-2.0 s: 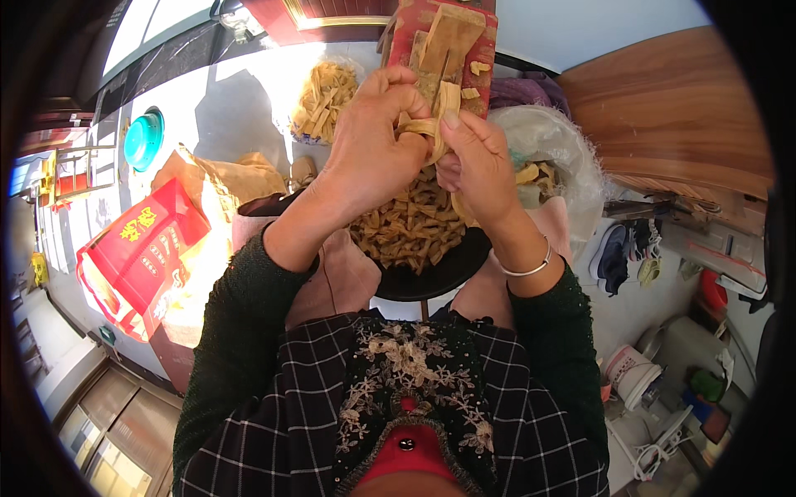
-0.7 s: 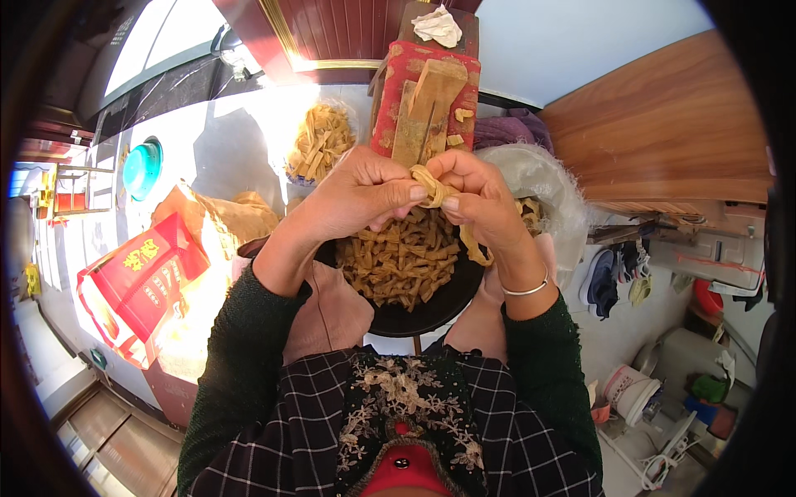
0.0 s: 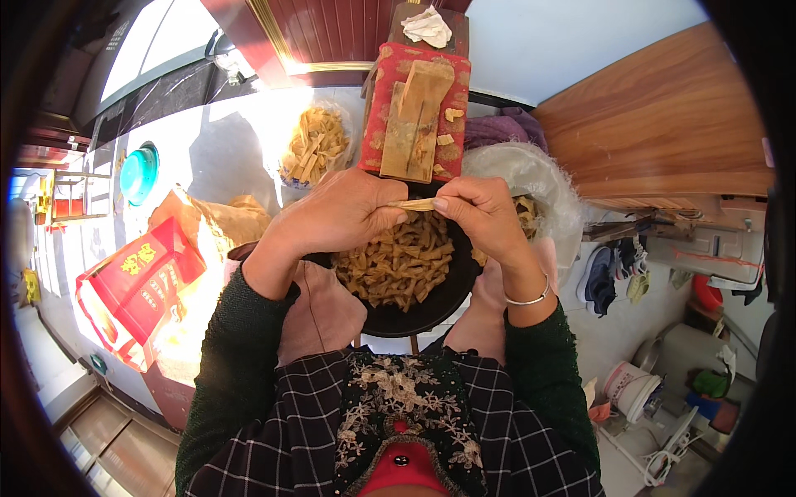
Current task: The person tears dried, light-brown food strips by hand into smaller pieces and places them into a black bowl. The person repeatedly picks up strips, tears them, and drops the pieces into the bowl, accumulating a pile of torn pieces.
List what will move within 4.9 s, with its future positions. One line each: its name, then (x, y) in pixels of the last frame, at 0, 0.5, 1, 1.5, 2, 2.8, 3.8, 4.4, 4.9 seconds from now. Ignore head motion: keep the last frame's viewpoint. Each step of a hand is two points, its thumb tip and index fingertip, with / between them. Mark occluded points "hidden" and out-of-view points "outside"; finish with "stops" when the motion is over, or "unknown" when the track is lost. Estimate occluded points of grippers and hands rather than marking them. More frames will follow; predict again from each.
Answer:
long light-brown tofu skin strip: (419, 205) (409, 141) (403, 188) (403, 196) (417, 215) (410, 181) (417, 176) (408, 168) (359, 193)
left hand: (405, 216)/(390, 206) (393, 147)/(388, 140) (389, 152)/(407, 177) (398, 188)/(411, 154) (392, 196)/(399, 193) (406, 197)/(388, 193) (402, 183)/(390, 176) (416, 186)/(402, 185) (233, 132)/(288, 136)
right hand: (435, 202)/(438, 205) (429, 141)/(436, 150) (402, 167)/(398, 194) (396, 206)/(393, 194) (417, 191)/(425, 207) (419, 177)/(419, 198) (437, 172)/(443, 182) (424, 153)/(417, 177) (404, 213)/(385, 217)

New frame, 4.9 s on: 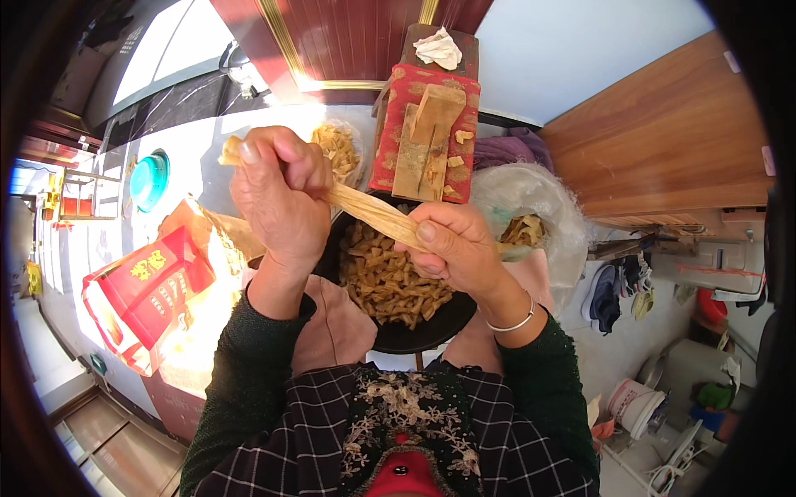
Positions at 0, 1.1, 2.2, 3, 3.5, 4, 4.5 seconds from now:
long light-brown tofu skin strip: (373, 212) (416, 210) (423, 225) (424, 164) (404, 190) (396, 235) (428, 187)
left hand: (256, 150)/(307, 156) (402, 202)/(397, 207) (414, 243)/(397, 233) (404, 175)/(391, 171) (432, 197)/(429, 193) (207, 136)/(277, 174) (409, 204)/(431, 184)
right hand: (415, 232)/(397, 236) (425, 215)/(422, 214) (433, 218)/(440, 222) (448, 156)/(457, 163) (422, 179)/(421, 202) (440, 248)/(435, 262) (418, 200)/(416, 202)

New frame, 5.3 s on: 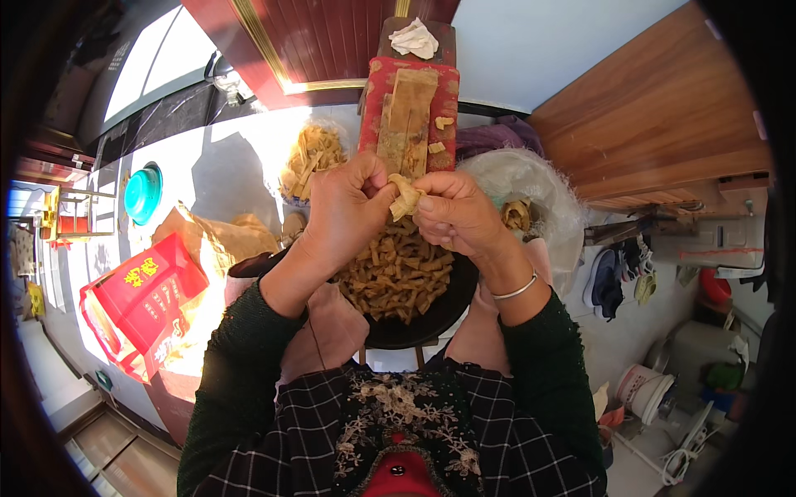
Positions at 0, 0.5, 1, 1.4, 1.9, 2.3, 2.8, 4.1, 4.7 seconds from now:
long light-brown tofu skin strip: (403, 196) (403, 192) (398, 221) (400, 156) (387, 181) (348, 201) (398, 193) (391, 189) (396, 195)
left hand: (386, 185)/(376, 186) (375, 195)/(356, 227) (393, 236)/(382, 227) (384, 162)/(379, 155) (407, 184)/(408, 179) (180, 134)/(225, 178) (401, 200)/(418, 163) (395, 211)/(372, 216) (400, 219)/(376, 183)
right hand: (423, 198)/(411, 206) (436, 193)/(432, 204) (411, 214)/(419, 217) (420, 154)/(427, 159) (401, 170)/(400, 197) (391, 215)/(395, 215) (389, 204)/(395, 198) (402, 192)/(394, 188) (420, 197)/(424, 203)

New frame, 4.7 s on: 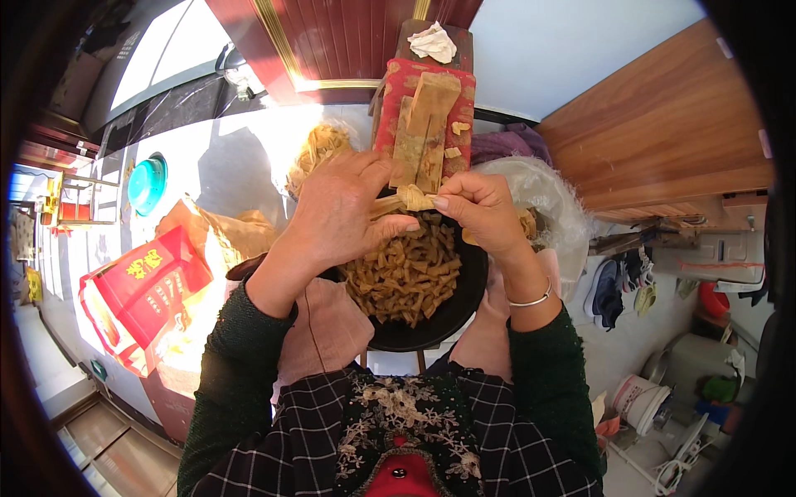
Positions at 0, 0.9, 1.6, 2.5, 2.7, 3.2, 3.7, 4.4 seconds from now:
long light-brown tofu skin strip: (413, 199) (424, 135) (403, 170) (424, 180) (420, 185) (398, 205) (417, 185) (413, 215)
left hand: (417, 222)/(394, 186) (408, 143)/(403, 134) (425, 180)/(419, 181) (414, 193)/(431, 167) (401, 203)/(405, 186) (388, 206)/(391, 204) (414, 200)/(396, 198) (421, 216)/(403, 189)
right hand: (436, 202)/(440, 208) (447, 134)/(449, 145) (416, 161)/(411, 180) (411, 197)/(415, 198) (424, 186)/(418, 209) (411, 212)/(415, 212) (436, 186)/(420, 183) (439, 216)/(444, 223)

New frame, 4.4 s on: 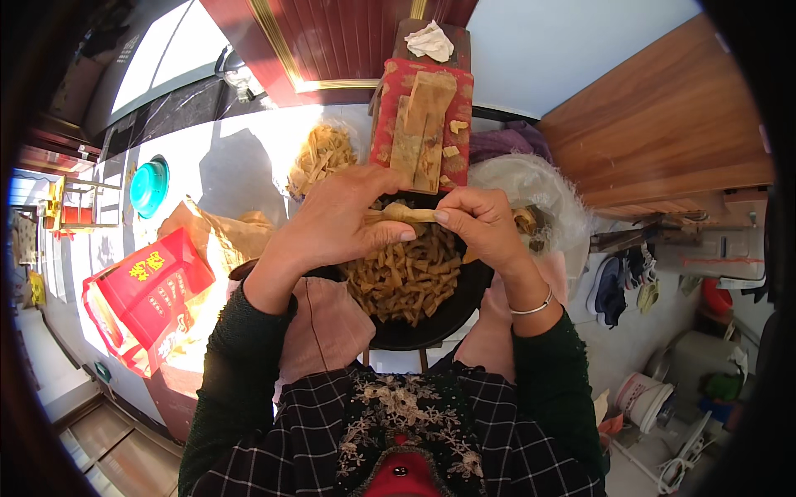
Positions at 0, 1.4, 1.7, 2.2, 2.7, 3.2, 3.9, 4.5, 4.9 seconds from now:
long light-brown tofu skin strip: (410, 214) (364, 193) (406, 210) (417, 225) (416, 200) (417, 190) (418, 218) (426, 215) (418, 130)
left hand: (418, 215)/(400, 188) (240, 101)/(273, 133) (414, 210)/(433, 172) (395, 204)/(399, 200) (396, 192)/(385, 192) (421, 205)/(392, 227) (383, 235)/(341, 258) (411, 230)/(391, 228) (405, 135)/(396, 130)
right hand: (437, 214)/(442, 221) (398, 205)/(397, 215) (395, 228)/(398, 201) (423, 208)/(426, 220) (440, 194)/(419, 192) (434, 200)/(418, 194) (458, 208)/(461, 215) (453, 209)/(461, 214) (440, 127)/(447, 136)

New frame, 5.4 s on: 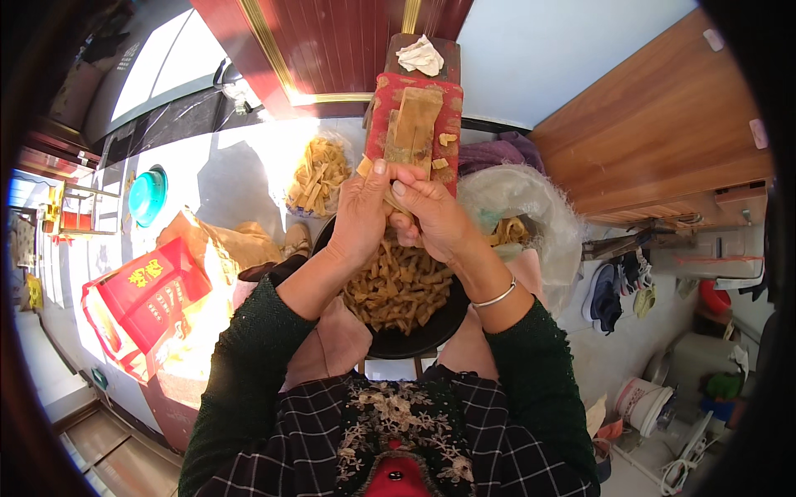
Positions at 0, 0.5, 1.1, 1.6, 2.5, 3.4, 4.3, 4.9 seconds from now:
long light-brown tofu skin strip: (388, 194) (404, 192) (417, 223) (415, 196) (405, 223) (398, 191) (403, 194) (402, 212)
left hand: (371, 155)/(403, 182) (382, 185)/(401, 147) (389, 204)/(399, 203) (393, 180)/(382, 185) (414, 228)/(397, 206) (412, 203)/(407, 195) (397, 197)/(415, 175) (382, 204)/(392, 202)
right hand: (396, 180)/(386, 201) (402, 202)/(394, 203) (419, 198)/(432, 218) (429, 206)/(417, 200) (416, 220)/(421, 228) (410, 177)/(417, 206) (397, 202)/(397, 202) (406, 218)/(407, 219)

